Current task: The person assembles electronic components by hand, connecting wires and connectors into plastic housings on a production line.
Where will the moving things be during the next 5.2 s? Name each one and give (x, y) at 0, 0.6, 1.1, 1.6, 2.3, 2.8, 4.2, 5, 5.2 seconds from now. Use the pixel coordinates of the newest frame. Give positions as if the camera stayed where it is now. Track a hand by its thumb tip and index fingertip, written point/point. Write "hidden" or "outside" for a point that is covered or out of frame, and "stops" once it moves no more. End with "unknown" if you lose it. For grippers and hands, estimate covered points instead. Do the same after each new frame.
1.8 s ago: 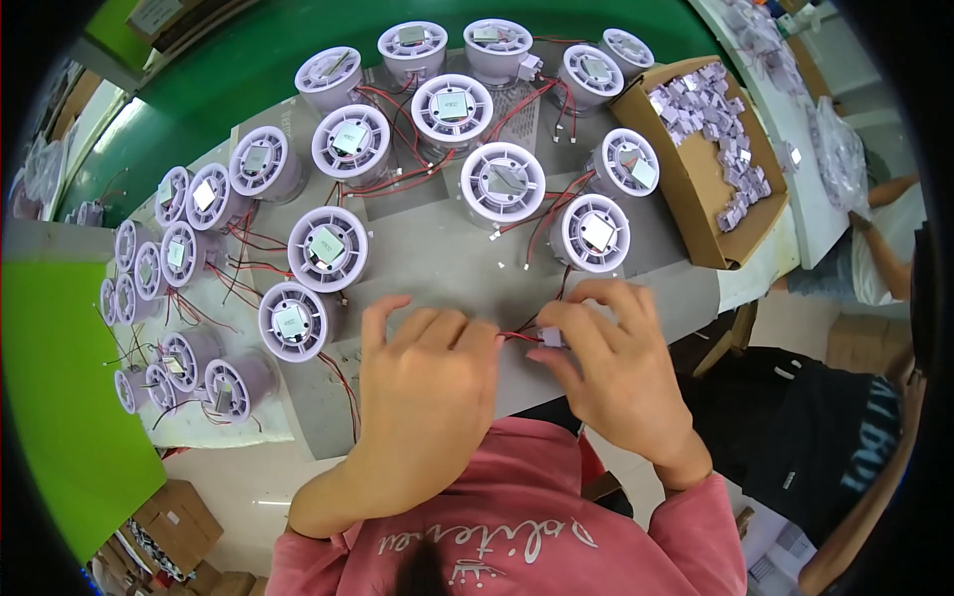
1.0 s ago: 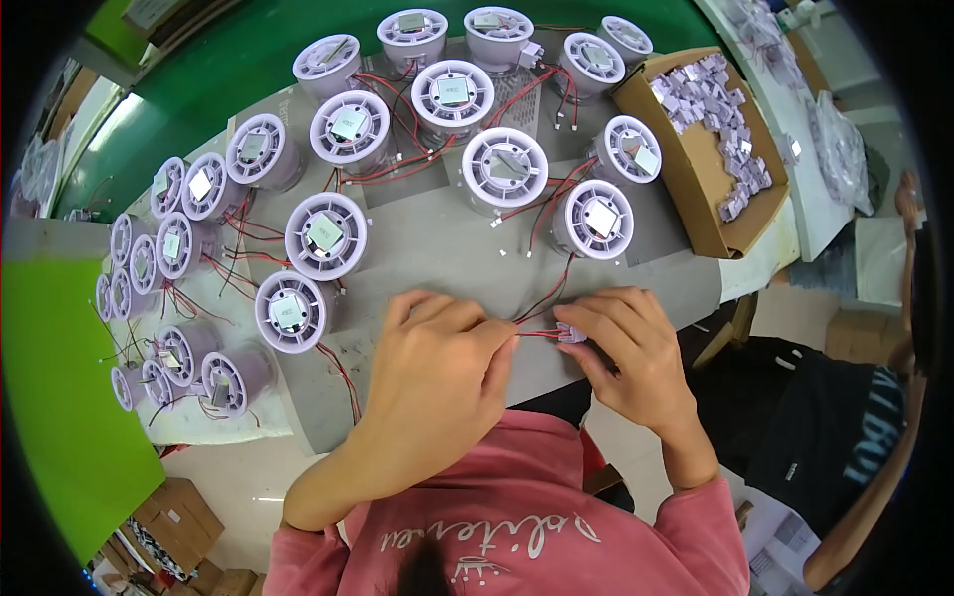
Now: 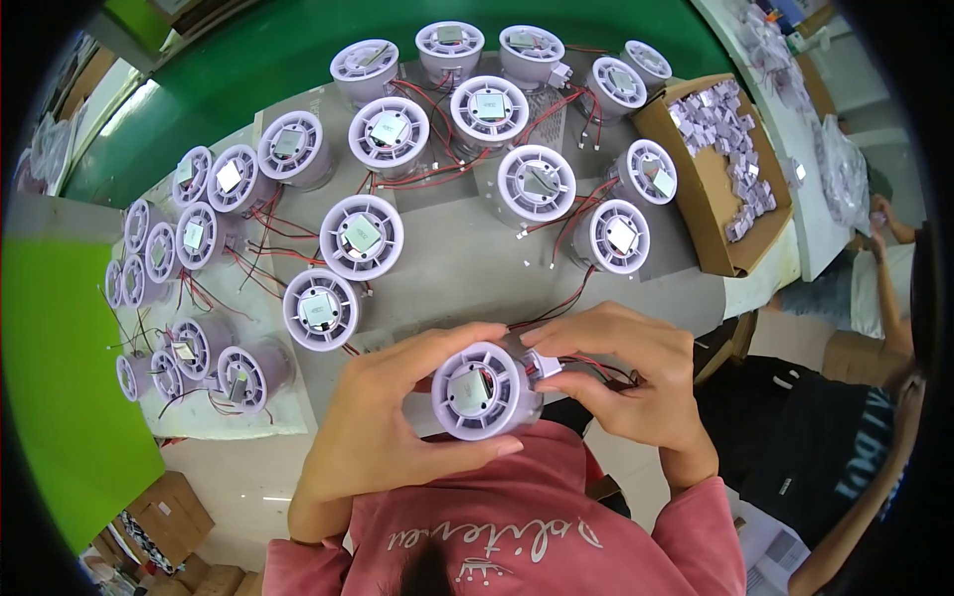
round lavender housing with wires: (481, 390) (465, 439) (456, 502) (452, 584) (208, 57) (220, 81) (173, 100) stops
small lavender plastic connector block: (544, 364) (532, 423) (541, 493) (569, 563) (231, 38) (240, 62) (191, 82) stops
small lavender plastic connector block: hidden hidden hidden hidden hidden hidden (613, 334) (657, 299) (640, 292)
left hand: (506, 438)/(492, 330) (519, 455)/(506, 337) (527, 457)/(526, 357) (536, 444)/(546, 339) (226, 66)/(201, 49) (239, 90)/(212, 60) (480, 403)/(494, 382) (512, 354)/(516, 339) (532, 342)/(532, 330)
right hand: (539, 387)/(542, 350) (550, 405)/(563, 374) (564, 419)/(575, 415) (593, 416)/(630, 311) (704, 225)/(705, 193) (733, 223)/(728, 208) (608, 360)/(621, 296) (649, 330)/(650, 284) (638, 319)/(637, 263)

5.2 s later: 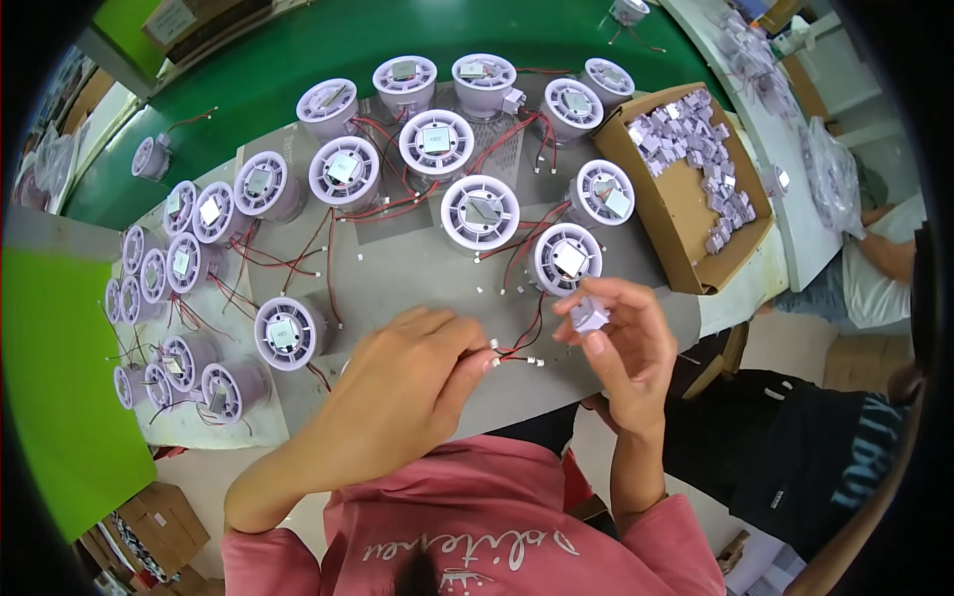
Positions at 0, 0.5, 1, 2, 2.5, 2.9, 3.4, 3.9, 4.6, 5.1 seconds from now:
round lavender housing with wires: (340, 266) (340, 266) (340, 266) (340, 266) (340, 266) (340, 266) (375, 332) (413, 397) (443, 448) (440, 452)
small lavender plastic connector block: (589, 314) (550, 354) (541, 359) (526, 378) (527, 377) (525, 388) (507, 385) (452, 388) (495, 425) (492, 444)
left hand: (479, 365)/(480, 354) (499, 391)/(508, 392) (498, 380)/(497, 366) (475, 394)/(490, 385) (498, 387)/(492, 386) (511, 407)/(505, 391) (481, 406)/(476, 380) (412, 443)/(404, 357) (454, 508)/(448, 393) (454, 504)/(448, 396)
right hand: (587, 342)/(586, 285) (565, 371)/(544, 321) (555, 373)/(531, 321) (518, 392)/(518, 352) (518, 392)/(525, 354) (514, 408)/(513, 374) (510, 402)/(503, 365) (467, 404)/(454, 375) (492, 445)/(496, 413) (490, 460)/(483, 444)

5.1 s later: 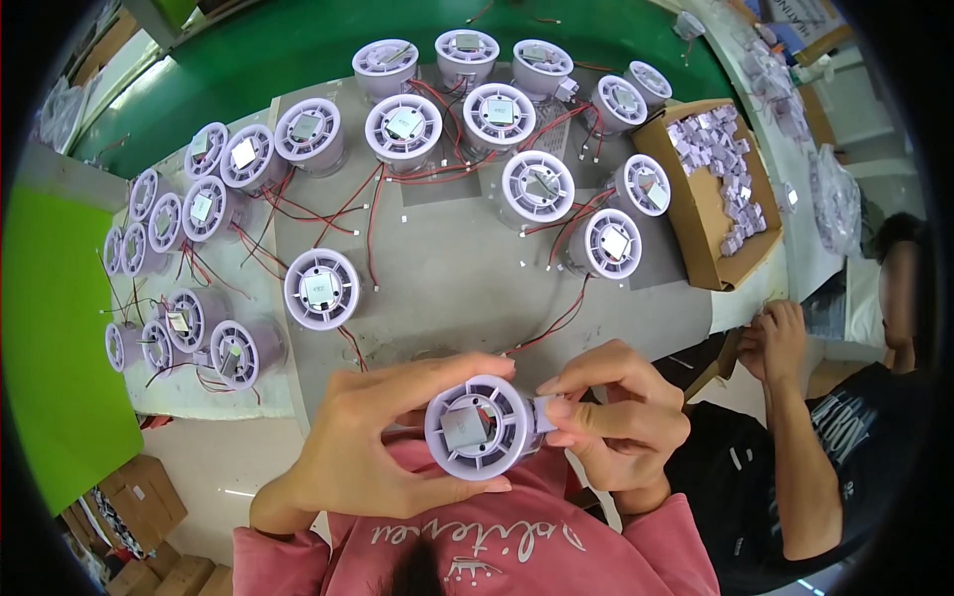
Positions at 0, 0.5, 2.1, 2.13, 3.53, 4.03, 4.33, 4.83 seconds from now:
round lavender housing with wires: (479, 426) (492, 415) (423, 373) (430, 370) (390, 432) (371, 490) (341, 540) (131, 95)
small lavender plastic connector block: (544, 414) (569, 404) hidden hidden (482, 443) (476, 520) outside (185, 80)
left hand: (499, 479)/(504, 364) (511, 475)/(512, 355) (439, 408)/(412, 339) (443, 408)/(418, 341) (451, 452)/(381, 308) (436, 501)/(403, 339) (438, 554)/(404, 358) (171, 122)/(136, 58)
right hand: (537, 432)/(539, 414) (542, 422)/(554, 389) (471, 378)/(465, 334) (446, 397)/(445, 336) (445, 425)/(450, 347) (518, 425)/(514, 407) (507, 430)/(504, 415) (684, 226)/(696, 202)

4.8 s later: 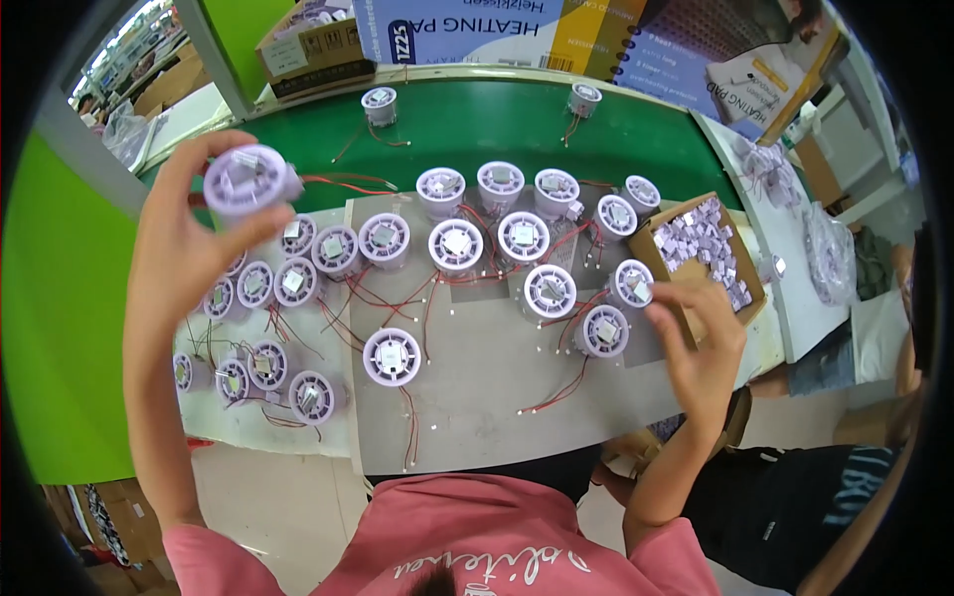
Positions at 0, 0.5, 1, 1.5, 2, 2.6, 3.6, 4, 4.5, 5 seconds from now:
round lavender housing with wires: (247, 183) (261, 177) (253, 184) (242, 196) (219, 220) stops
round lavender housing with wires: (380, 106) (380, 106) (348, 110) (431, 136) (434, 435) hidden (423, 413) (423, 413) hidden hidden
small lavender plastic connector block: (292, 185) (273, 169) (266, 176) (257, 189) (237, 215) (237, 215) (237, 215) (237, 215) (237, 215) hidden
small lavender plastic connector block: hidden hidden hidden (690, 303) (605, 372) (590, 388) (591, 390) (568, 398) (566, 398) (556, 409)
left hand: (285, 218)/(250, 152) (277, 195)/(250, 169) (303, 130)/(337, 105) (339, 213)/(283, 177) (446, 449)/(401, 432) (492, 430)/(494, 421) (545, 414)/(540, 427) (547, 412)/(544, 429) (546, 397)/(544, 418) (539, 416)/(531, 407)
right hand: (656, 313)/(663, 293) (679, 309)/(688, 284) (673, 297)/(678, 279) (687, 307)/(684, 284) (585, 395)/(588, 351) (575, 406)/(580, 369) (622, 388)/(579, 371) (572, 396)/(559, 368) (561, 412)/(564, 377) (561, 417)/(560, 387)

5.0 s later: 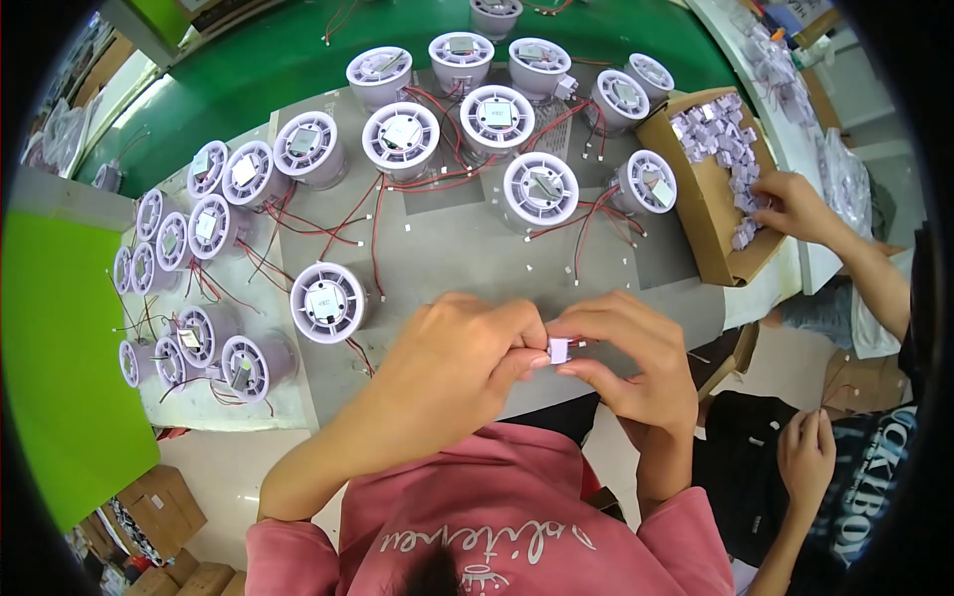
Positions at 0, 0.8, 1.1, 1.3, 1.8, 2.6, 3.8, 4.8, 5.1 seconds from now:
round lavender housing with wires: hidden (435, 408) (448, 412) (460, 419) (466, 430) (122, 98) (112, 160) stops
round lavender housing with wires: outside outside outside outside outside outside (241, 16) (340, 208) (437, 355)
small lavender plastic connector block: (559, 350) (492, 392) (509, 399) (522, 403) (524, 416) (169, 85) hidden hidden hidden
left hand: (537, 363)/(527, 350) (473, 450)/(455, 354) (489, 464)/(467, 356) (498, 473)/(478, 357) (499, 476)/(479, 368) (168, 104)/(144, 101) (226, 55)/(245, 16) (448, 349)/(437, 327) (519, 359)/(526, 346)
right hand: (566, 359)/(564, 321) (500, 410)/(486, 371) (508, 423)/(508, 376) (517, 420)/(514, 380) (516, 431)/(513, 403) (725, 208)/(733, 178) (697, 212)/(699, 184) (640, 310)/(640, 267) (643, 322)/(642, 272)

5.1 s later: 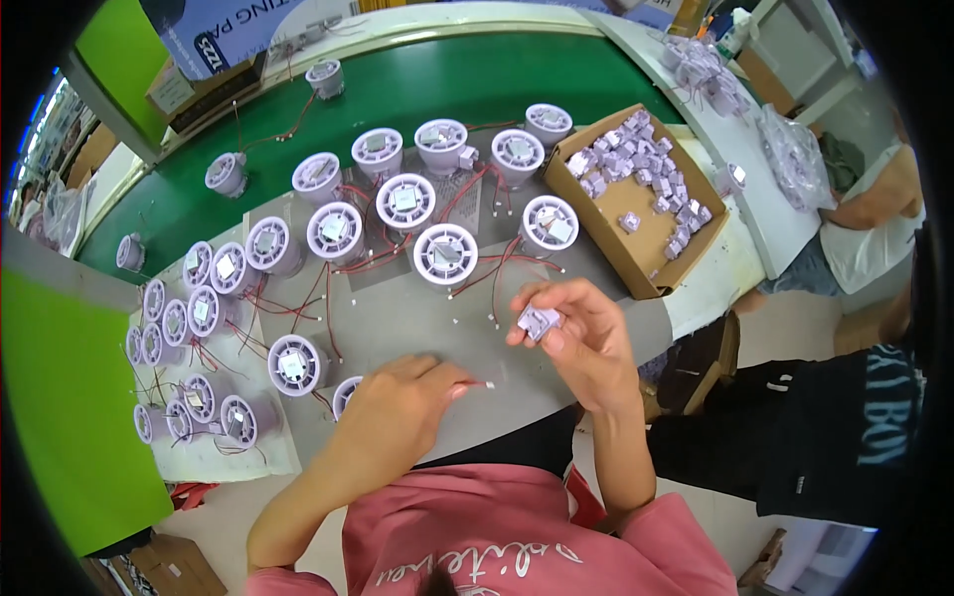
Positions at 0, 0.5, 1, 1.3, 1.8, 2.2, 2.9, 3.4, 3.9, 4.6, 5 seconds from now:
small lavender plastic connector block: (538, 320) (494, 326) (474, 348) (468, 343) (473, 344) (474, 336) (482, 349) (480, 350) (478, 370) (499, 373) (492, 376)
left hand: (454, 396)/(460, 385) (439, 367)/(443, 358) (440, 377)/(445, 372) (438, 374)/(444, 377) (437, 371)/(448, 374) (447, 373)/(449, 361) (433, 369)/(442, 339) (443, 378)/(447, 351) (453, 386)/(458, 382) (480, 390)/(448, 329) (464, 382)/(459, 345)
right hand: (542, 347)/(530, 304) (501, 345)/(487, 292) (478, 371)/(469, 322) (475, 364)/(461, 319) (476, 360)/(468, 320) (476, 357)/(463, 310) (479, 367)/(470, 323) (480, 371)/(466, 327) (474, 384)/(460, 350) (494, 387)/(482, 355) (506, 391)/(481, 363)

